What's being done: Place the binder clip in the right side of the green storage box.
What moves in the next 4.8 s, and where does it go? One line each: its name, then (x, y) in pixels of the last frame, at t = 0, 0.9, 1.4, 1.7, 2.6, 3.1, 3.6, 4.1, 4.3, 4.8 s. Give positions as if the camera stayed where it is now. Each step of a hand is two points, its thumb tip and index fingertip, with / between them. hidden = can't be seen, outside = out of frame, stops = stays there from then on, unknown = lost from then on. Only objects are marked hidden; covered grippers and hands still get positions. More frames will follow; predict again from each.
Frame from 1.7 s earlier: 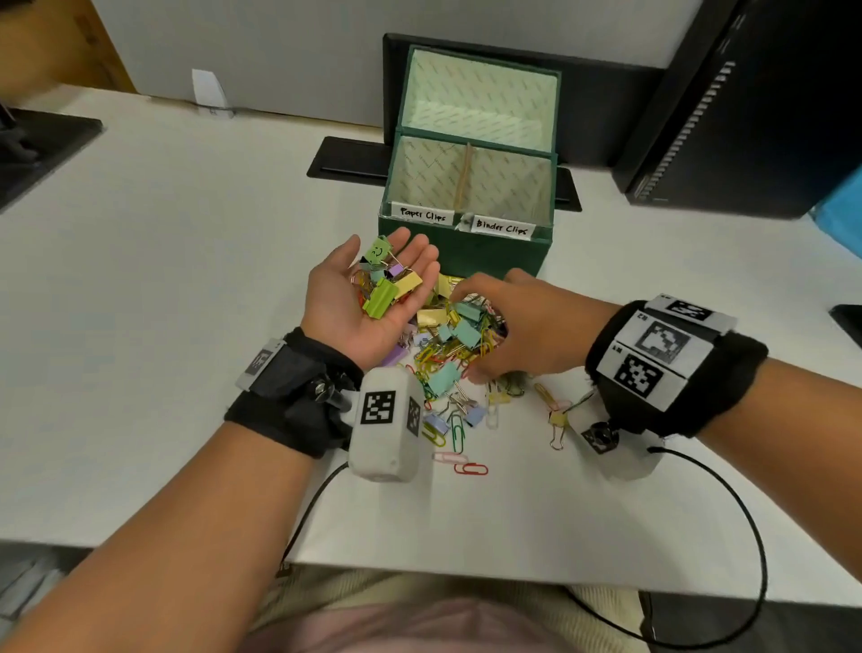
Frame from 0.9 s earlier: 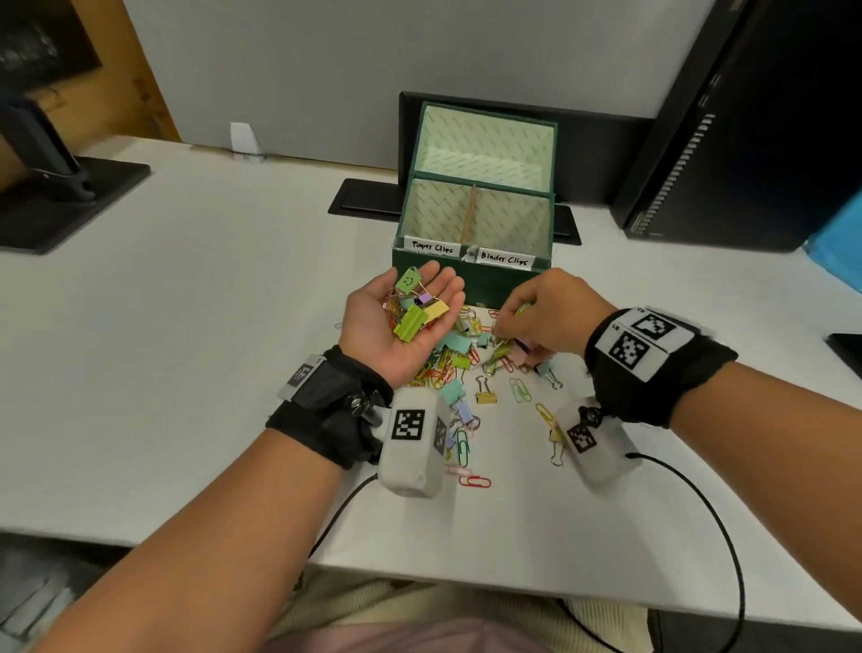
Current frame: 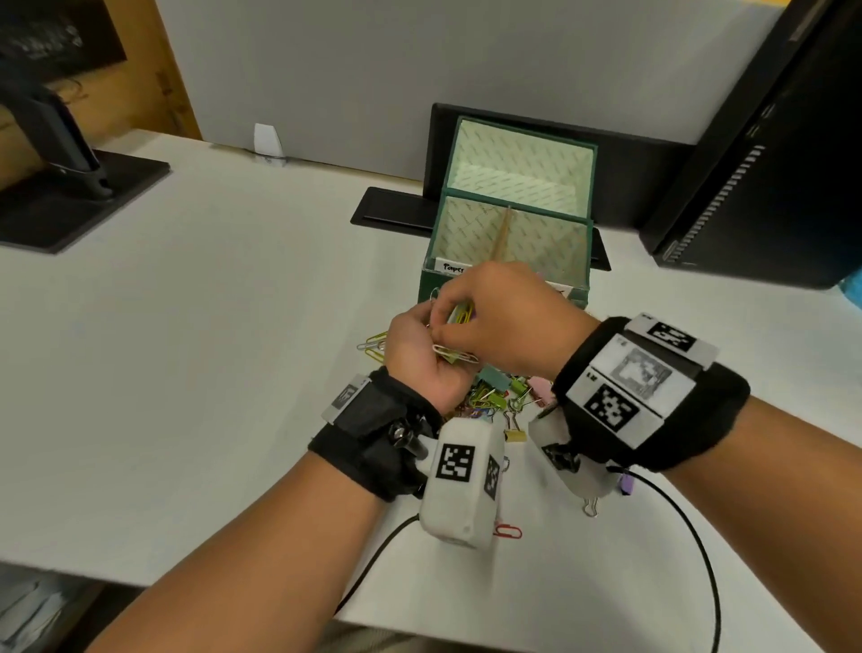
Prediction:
bunch of yellow paper clips: hidden hidden hidden hidden hidden (484, 337) (500, 315) (511, 271) (511, 201) hidden
large purple binder clip: hidden (442, 307) (447, 309) (446, 311) (426, 300) (429, 300) (433, 303) stops
teal binder clip: hidden (428, 320) (430, 322) (427, 319) (407, 308) (410, 308) (412, 310) (415, 312) stops
large lime green binder clip: hidden (443, 336) (447, 337) (441, 338) (425, 328) (427, 329) (430, 332) stops
green smiley binder clip: hidden (439, 292) (441, 294) (436, 292) (417, 283) (419, 283) (422, 285) stops
left hand: (450, 316)/(470, 303) (437, 302)/(461, 292) (430, 295)/(464, 288) (444, 309)/(464, 292) (410, 289)/(444, 275) (413, 286)/(446, 273) (412, 285)/(448, 274) (413, 285)/(449, 275) stops
right hand: (432, 325)/(429, 329) (459, 351)/(443, 315) (465, 317)/(450, 311) (452, 346)/(435, 310) (490, 409)/(441, 404) (489, 350)/(477, 328) (496, 329)/(493, 317) (513, 280)/(508, 261) (509, 207)/(508, 191) (452, 287)/(430, 263)

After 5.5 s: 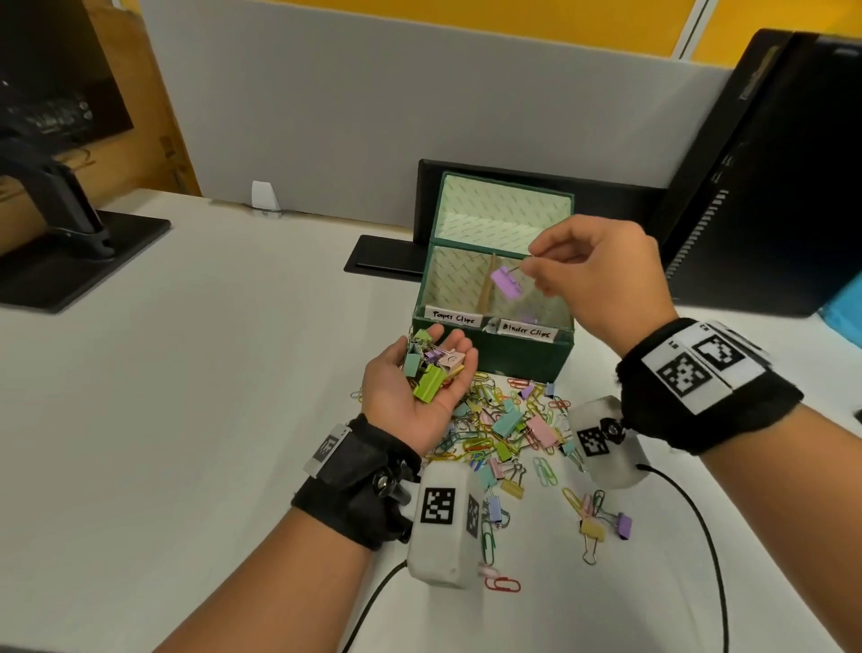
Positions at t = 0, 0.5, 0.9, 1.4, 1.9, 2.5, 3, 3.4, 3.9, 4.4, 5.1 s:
large purple binder clip: (505, 281) (513, 295) (518, 306) (525, 318) (525, 318) (525, 318) (525, 318) hidden hidden hidden hidden
small pink binder clip: (451, 358) (451, 360) (482, 318) (525, 259) hidden hidden hidden hidden hidden hidden hidden
teal binder clip: (412, 364) (413, 365) (418, 366) (406, 362) (408, 362) (410, 354) (500, 257) hidden hidden hidden hidden
large lime green binder clip: (430, 384) (430, 384) (435, 386) (433, 386) (435, 387) (434, 398) (436, 387) (435, 388) (431, 391) (477, 290) hidden
left hand: (412, 336)/(447, 328) (417, 340)/(449, 327) (422, 342)/(455, 328) (414, 341)/(451, 331) (424, 345)/(452, 327) (426, 353)/(443, 337) (416, 337)/(451, 330) stops
right hand: (521, 260)/(527, 254) (460, 349)/(451, 340) (453, 367)/(431, 346) (522, 260)/(528, 250) (437, 346)/(429, 334) (409, 358)/(395, 333) (504, 245)/(501, 230) (502, 300)/(498, 290) (440, 402)/(420, 392) (484, 294)/(477, 276) (475, 324)/(467, 322)

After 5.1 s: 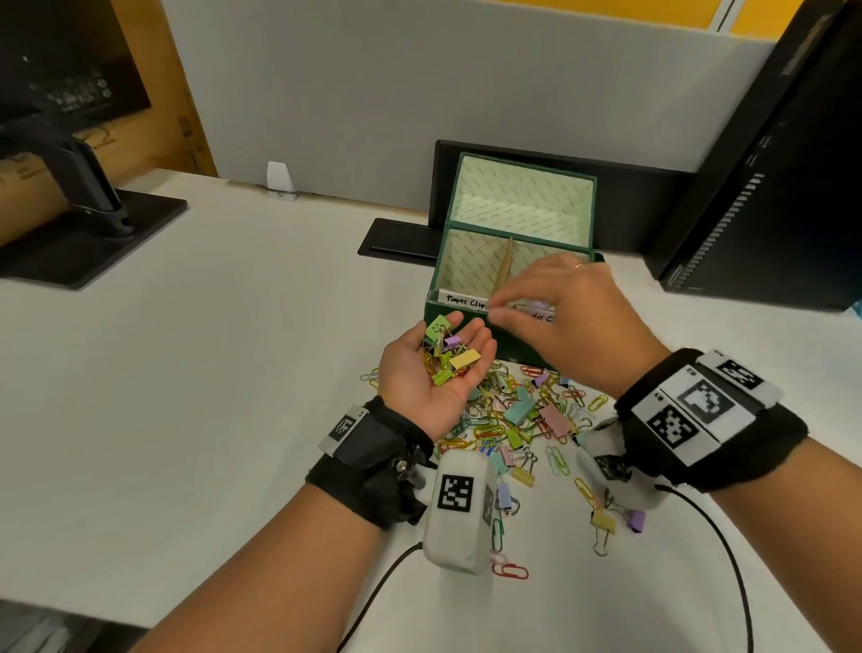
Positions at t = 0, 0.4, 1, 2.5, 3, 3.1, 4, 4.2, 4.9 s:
yellow binder clip: (465, 359) (461, 363) (471, 308) hidden hidden hidden hidden hidden hidden
green smiley binder clip: (438, 329) (438, 330) (440, 329) (450, 329) (528, 245) (553, 240) hidden hidden hidden
small purple binder clip: (453, 342) (453, 342) (455, 343) (469, 352) (460, 353) (460, 354) (460, 340) (471, 317) hidden
left hand: (429, 324)/(466, 320) (430, 324)/(466, 321) (435, 321)/(468, 314) (443, 321)/(478, 312) (442, 324)/(486, 319) stops
right hand: (490, 309)/(482, 307) (465, 370)/(438, 355) (476, 311)/(453, 295) (453, 316)/(439, 320) (545, 235)/(532, 229) (571, 231)/(558, 226) (458, 342)/(436, 332) (471, 317)/(458, 304) (469, 305)/(473, 307)

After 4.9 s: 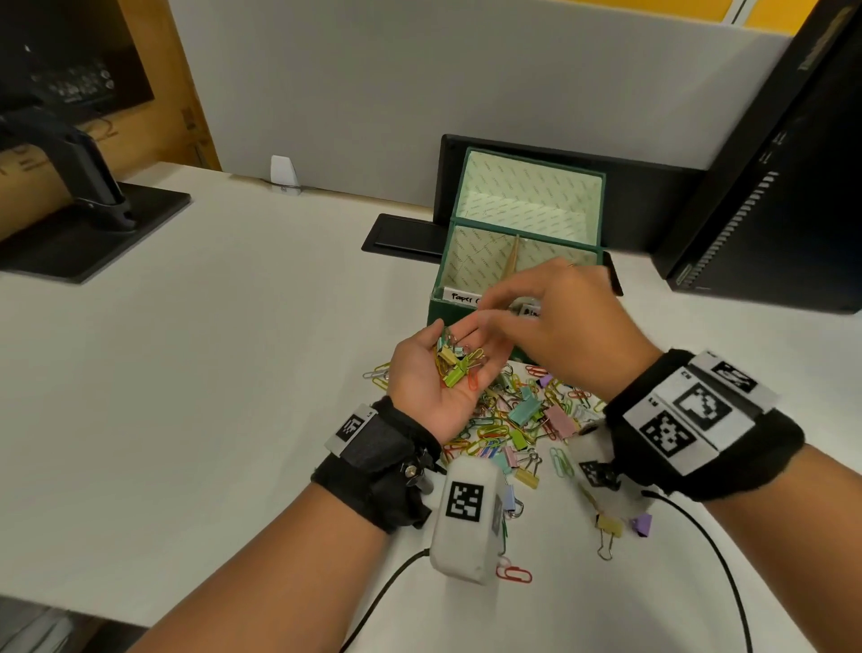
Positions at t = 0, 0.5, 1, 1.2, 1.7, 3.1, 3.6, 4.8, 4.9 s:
small pale yellow binder clip: (448, 357) (502, 299) (567, 228) hidden hidden hidden hidden hidden hidden
small lime green binder clip: (455, 374) (455, 376) (456, 373) (457, 371) (454, 375) (455, 371) (515, 285) hidden hidden
small teal binder clip: (443, 342) (443, 343) (442, 344) (443, 343) (443, 344) hidden (440, 351) (476, 307) (512, 262)
right hand: (474, 304)/(478, 306) (439, 336)/(435, 329) (563, 227)/(565, 219) (544, 279)/(546, 276) (460, 364)/(444, 353) (441, 368)/(436, 343) (512, 276)/(507, 269) (484, 297)/(482, 299) (523, 249)/(521, 251)

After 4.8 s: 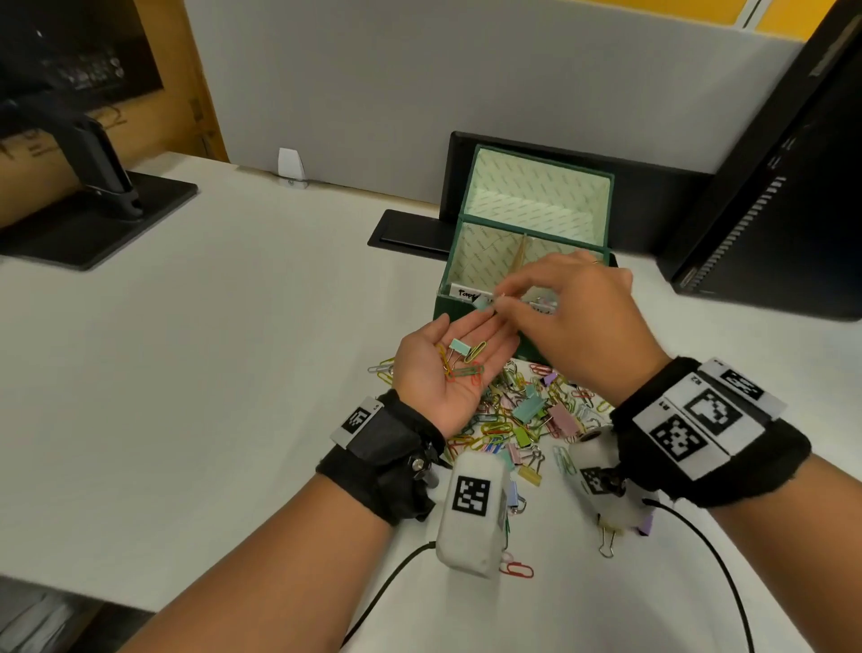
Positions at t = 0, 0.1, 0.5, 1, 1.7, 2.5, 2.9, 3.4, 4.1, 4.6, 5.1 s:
pile of colorful clips: (523, 415) (523, 415) (523, 415) (523, 415) (523, 415) (523, 415) (523, 415) (523, 415) (523, 415) (523, 415) (533, 454)
small teal binder clip: (483, 303) (521, 259) hidden hidden hidden hidden hidden hidden hidden hidden hidden
small teal binder clip: (461, 347) (459, 347) (461, 347) (492, 309) (546, 245) hidden hidden hidden hidden hidden hidden
left hand: (449, 319)/(495, 316) (450, 317)/(495, 315) (450, 319)/(496, 316) (456, 333)/(473, 326) (448, 317)/(494, 314) (442, 313)/(487, 313) (436, 315)/(475, 315) (442, 311)/(500, 312) (446, 303)/(479, 303) (548, 327)/(558, 348) (467, 403)/(460, 360)
right hand: (492, 293)/(490, 295) (533, 247)/(530, 248) (528, 277)/(529, 281) (456, 351)/(433, 339) (546, 247)/(533, 235) (472, 374)/(435, 347) (462, 370)/(423, 362) (464, 366)/(438, 370) (489, 254)/(473, 245) (591, 448)/(590, 461) (466, 550)/(477, 546)

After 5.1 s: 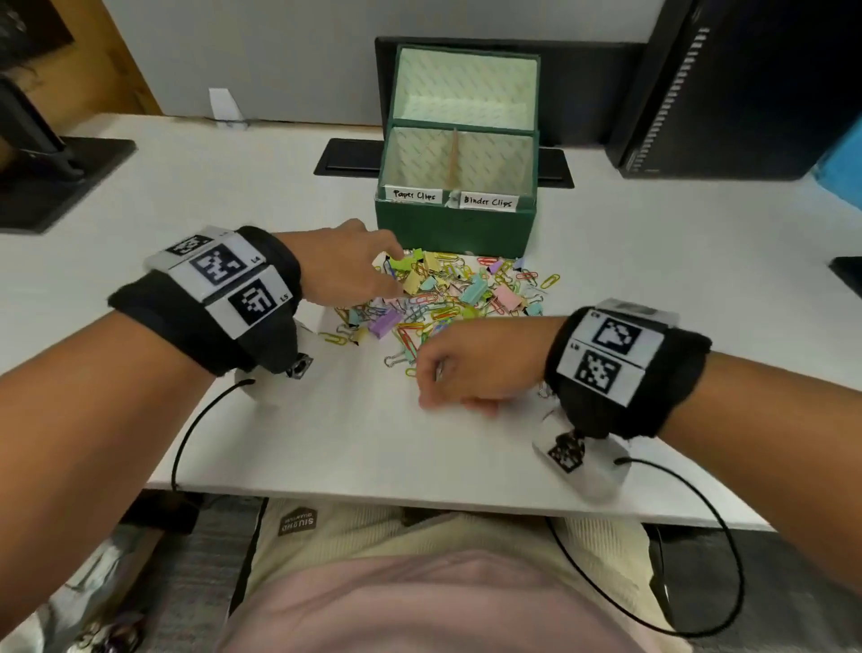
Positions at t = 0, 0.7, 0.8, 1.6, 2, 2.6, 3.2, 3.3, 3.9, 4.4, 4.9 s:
pile of colorful clips: (444, 296) (449, 308) (445, 308) (430, 302) (425, 313) (419, 323) (470, 290) stops
handful of pastel binder clips: hidden hidden hidden hidden (428, 283) (433, 266) (479, 225) (473, 214) (430, 251) (426, 245) (414, 248)
left hand: (408, 288)/(403, 256) (395, 348)/(403, 274) (384, 342)/(396, 262) (404, 334)/(409, 291) (410, 317)/(423, 284) (411, 258)/(422, 249) (428, 222)/(436, 238) (419, 209)/(449, 239) (424, 231)/(467, 222) (404, 215)/(450, 199) (394, 217)/(435, 205)
right hand: (417, 405)/(431, 405) (505, 373)/(534, 369) (512, 363)/(538, 331) (453, 358)/(447, 264) (422, 337)/(426, 270) (433, 308)/(437, 278) (452, 253)/(456, 228) (444, 239)/(447, 208) (421, 282)/(399, 220) (421, 180)/(416, 157) (458, 199)/(456, 191)

